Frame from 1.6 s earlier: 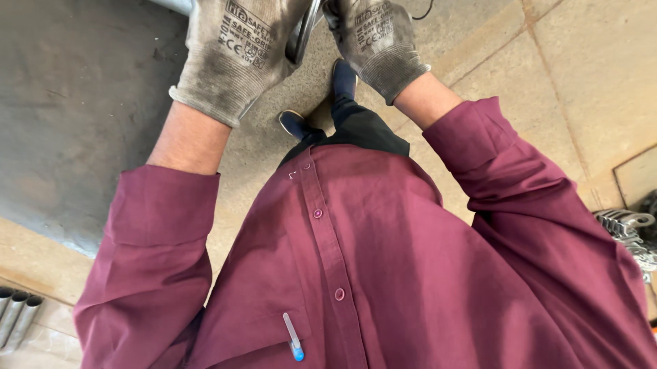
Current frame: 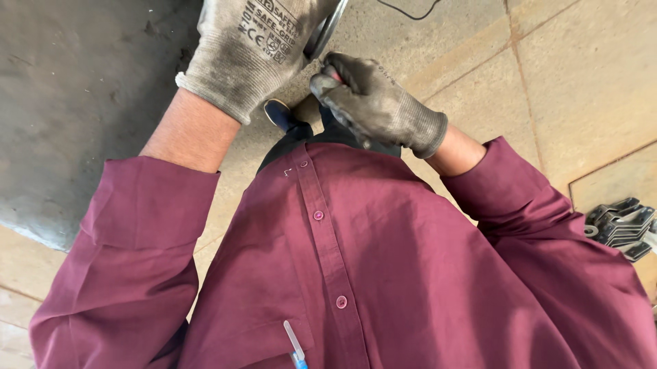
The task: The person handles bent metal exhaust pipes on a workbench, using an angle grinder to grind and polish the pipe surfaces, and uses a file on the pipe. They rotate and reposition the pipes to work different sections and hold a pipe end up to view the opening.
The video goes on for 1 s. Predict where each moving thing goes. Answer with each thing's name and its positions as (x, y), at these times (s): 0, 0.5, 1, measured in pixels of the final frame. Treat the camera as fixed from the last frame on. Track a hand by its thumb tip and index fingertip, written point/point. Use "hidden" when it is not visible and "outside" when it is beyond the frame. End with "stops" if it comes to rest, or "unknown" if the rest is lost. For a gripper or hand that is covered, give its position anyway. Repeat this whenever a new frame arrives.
bent metal exhaust pipe with flange: (316, 26) outside outside
metal file with red handle: (333, 74) (371, 64) hidden
right hand: (321, 86)/(340, 99) (354, 12)/(355, 53) (358, 32)/(365, 41)

